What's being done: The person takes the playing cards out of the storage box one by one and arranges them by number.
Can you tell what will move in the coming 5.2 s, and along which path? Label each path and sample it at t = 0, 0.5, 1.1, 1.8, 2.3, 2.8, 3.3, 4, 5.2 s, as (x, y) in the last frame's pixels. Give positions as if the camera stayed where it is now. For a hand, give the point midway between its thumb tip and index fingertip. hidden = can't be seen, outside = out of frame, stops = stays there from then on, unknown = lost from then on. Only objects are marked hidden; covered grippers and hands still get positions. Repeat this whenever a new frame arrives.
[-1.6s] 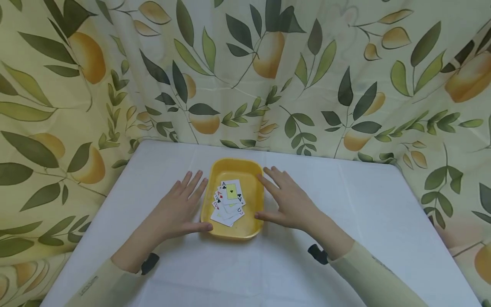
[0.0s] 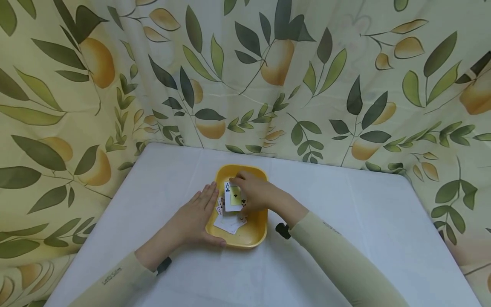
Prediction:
ace of clubs card: (235, 196) (256, 181) (279, 170) (280, 176) (279, 179) stops
right hand: (243, 197) (265, 180) (287, 170) (289, 175) (289, 179) (287, 179) (277, 172) (241, 201) (237, 207)

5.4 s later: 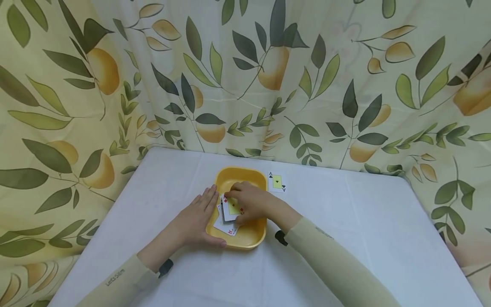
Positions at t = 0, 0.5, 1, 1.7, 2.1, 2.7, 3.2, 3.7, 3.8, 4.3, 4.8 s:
ace of diamonds card: (232, 207) (270, 184) (287, 180) (298, 183) stops
right hand: (238, 208) (273, 187) (293, 181) (304, 185) (303, 187) (301, 178) (250, 204) (238, 215) (238, 216) (237, 218) (236, 212)

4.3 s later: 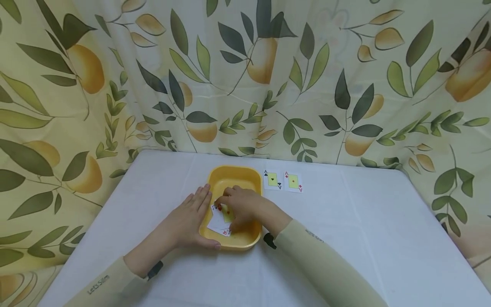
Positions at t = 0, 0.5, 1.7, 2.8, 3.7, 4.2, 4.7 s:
ace of hearts card: (226, 211) (226, 210) (268, 189) (315, 180) (313, 183) (317, 184) (317, 184)
right hand: (231, 218) (229, 211) (273, 188) (319, 181) (313, 183) (262, 186) (236, 208)

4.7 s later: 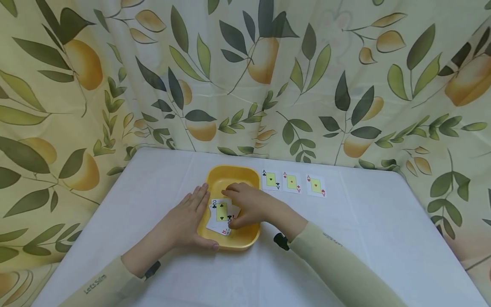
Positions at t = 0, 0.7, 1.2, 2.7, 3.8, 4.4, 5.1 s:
ten of clubs card: (222, 211) (222, 212) (221, 215) (220, 216) (218, 230) (218, 227) (221, 217)
right hand: (234, 208) (228, 218) (227, 216) (225, 221) (228, 213) (221, 229) (224, 224)

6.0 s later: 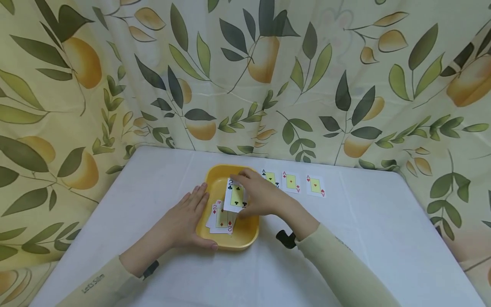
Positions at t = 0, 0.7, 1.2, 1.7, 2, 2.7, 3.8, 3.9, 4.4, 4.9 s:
ten of clubs card: (237, 195) (275, 191) (276, 199) (272, 203) (271, 204) hidden (271, 205) stops
right hand: (241, 197) (280, 190) (282, 199) (276, 204) (277, 203) (257, 200) (227, 220) (227, 221) stops

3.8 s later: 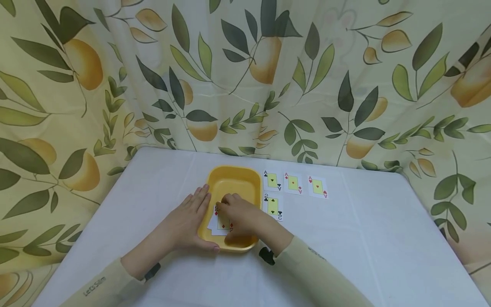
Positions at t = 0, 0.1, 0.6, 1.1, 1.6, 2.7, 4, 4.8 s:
ten of diamonds card: (224, 220) (224, 220) (223, 223) (224, 223) (224, 220) (254, 198) (298, 205) (297, 208)
right hand: (229, 222) (229, 223) (227, 227) (230, 226) (228, 223) (258, 197) (302, 205) (300, 208)

